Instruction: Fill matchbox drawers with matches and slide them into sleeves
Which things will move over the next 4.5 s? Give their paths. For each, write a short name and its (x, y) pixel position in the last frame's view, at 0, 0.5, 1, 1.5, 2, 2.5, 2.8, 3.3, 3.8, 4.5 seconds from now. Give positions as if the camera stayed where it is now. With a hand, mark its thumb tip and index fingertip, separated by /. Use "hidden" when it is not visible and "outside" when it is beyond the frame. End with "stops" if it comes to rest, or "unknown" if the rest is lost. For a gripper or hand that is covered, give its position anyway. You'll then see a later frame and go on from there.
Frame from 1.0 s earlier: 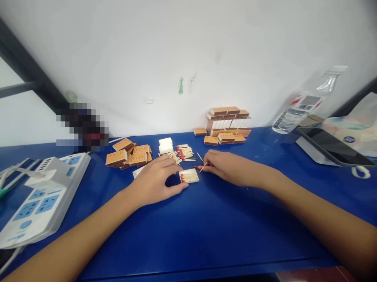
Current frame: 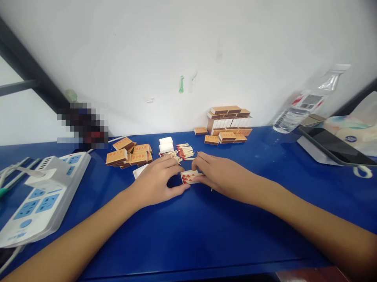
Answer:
white matchbox drawer: (190, 177) (190, 177) (190, 177) (190, 177) (190, 177) (190, 177) (190, 178) (190, 177) (191, 178) (187, 170)
right hand: (196, 174)/(196, 174) (202, 178)/(209, 179) (200, 178)/(206, 178) (195, 181)/(208, 184) (197, 176)/(205, 179) (195, 174)/(203, 175) (198, 173)/(202, 175) (198, 170)/(202, 172) (196, 175)/(197, 178) (203, 154)/(203, 158)

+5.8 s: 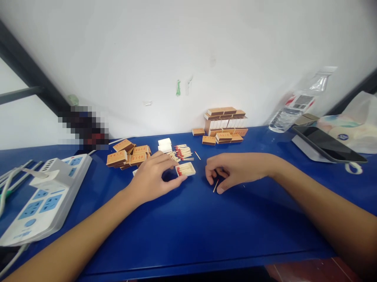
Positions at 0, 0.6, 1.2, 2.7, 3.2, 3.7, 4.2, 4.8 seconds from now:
white matchbox drawer: (186, 170) (188, 176) (186, 169) (190, 180) (188, 176) (189, 177) (192, 181) (185, 172)
single wooden match: (216, 186) (197, 159) (196, 154) hidden hidden hidden hidden hidden
single wooden match: (198, 156) (198, 156) (198, 156) (197, 156) (190, 169) (188, 175) hidden hidden
left hand: (186, 178)/(182, 171) (186, 179)/(183, 171) (185, 174)/(182, 167) (189, 188)/(186, 177) (187, 183)/(184, 173) (187, 184)/(184, 175) (190, 188)/(186, 179) (184, 178)/(180, 171)
right hand: (218, 191)/(214, 187) (200, 162)/(200, 162) (197, 151)/(200, 153) (200, 158)/(204, 159) (195, 166)/(198, 170) (194, 175)/(196, 178) (191, 161)/(191, 160) (194, 162)/(196, 164)

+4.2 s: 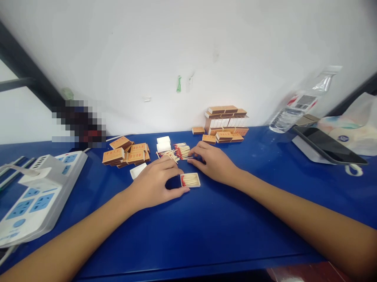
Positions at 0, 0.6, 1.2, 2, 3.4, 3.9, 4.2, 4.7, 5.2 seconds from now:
white matchbox drawer: (190, 180) (184, 170) (184, 172) stops
single wooden match: (187, 158) (186, 164) (184, 171) hidden hidden hidden hidden hidden hidden
few red-tipped matches: hidden hidden hidden (187, 156) (187, 158) (185, 170) stops
left hand: (188, 187)/(184, 178) (183, 177)/(178, 170) (182, 178)/(178, 170) (186, 184)/(182, 172) (184, 179)/(181, 170) stops
right hand: (190, 160)/(190, 158) (193, 161)/(196, 163) (188, 172)/(190, 175) (194, 155)/(196, 157) (192, 156)/(194, 158) (192, 166)/(192, 171) (192, 168)/(193, 173) (190, 170)/(193, 174) (188, 171)/(192, 175)

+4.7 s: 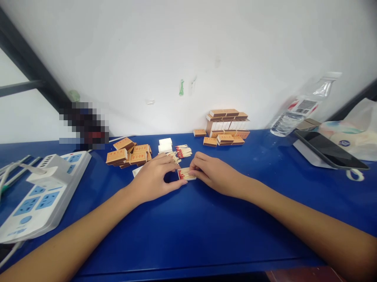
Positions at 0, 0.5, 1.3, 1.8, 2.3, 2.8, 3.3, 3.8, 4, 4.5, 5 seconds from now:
right hand: (191, 171)/(195, 175) (189, 173)/(193, 176) (190, 175)/(193, 177) (191, 159)/(189, 156) (192, 156)/(193, 158) (190, 173)/(192, 176) (192, 162)/(194, 163) (194, 160)/(197, 162) (192, 171)/(195, 174) (190, 172)/(195, 175) (190, 158)/(193, 161)

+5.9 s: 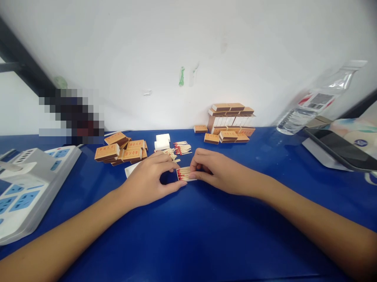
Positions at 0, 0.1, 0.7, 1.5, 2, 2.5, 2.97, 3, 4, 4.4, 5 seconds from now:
right hand: (190, 175)/(195, 177) (190, 172)/(194, 175) (190, 162)/(194, 164) (189, 165)/(193, 168) (189, 170)/(194, 174) (191, 157)/(192, 156) (191, 157)/(195, 160) (191, 157)/(195, 160) (191, 157)/(192, 159) (188, 154)/(187, 154) (193, 161)/(197, 165)

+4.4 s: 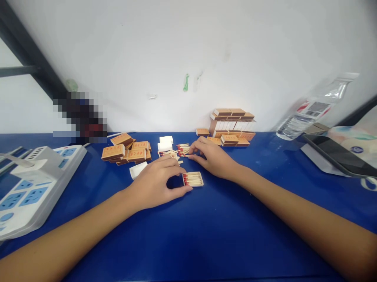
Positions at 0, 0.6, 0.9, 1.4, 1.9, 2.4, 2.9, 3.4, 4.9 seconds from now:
white matchbox drawer: (193, 179) (187, 170) (188, 172) (190, 176) stops
left hand: (191, 187)/(188, 176) (186, 178)/(180, 172) (186, 180)/(181, 172) (188, 183)/(184, 174) (189, 183)/(185, 174) (189, 183)/(186, 174) (189, 183)/(185, 176) (189, 183)/(184, 175) (175, 181)/(163, 164)
right hand: (190, 155)/(190, 155) (196, 162)/(199, 165) (193, 169)/(196, 173) (192, 170)/(194, 174) (191, 173)/(193, 176) (192, 171)/(194, 176) (189, 176)/(194, 178) (192, 175)/(195, 178) (194, 190)/(192, 171)

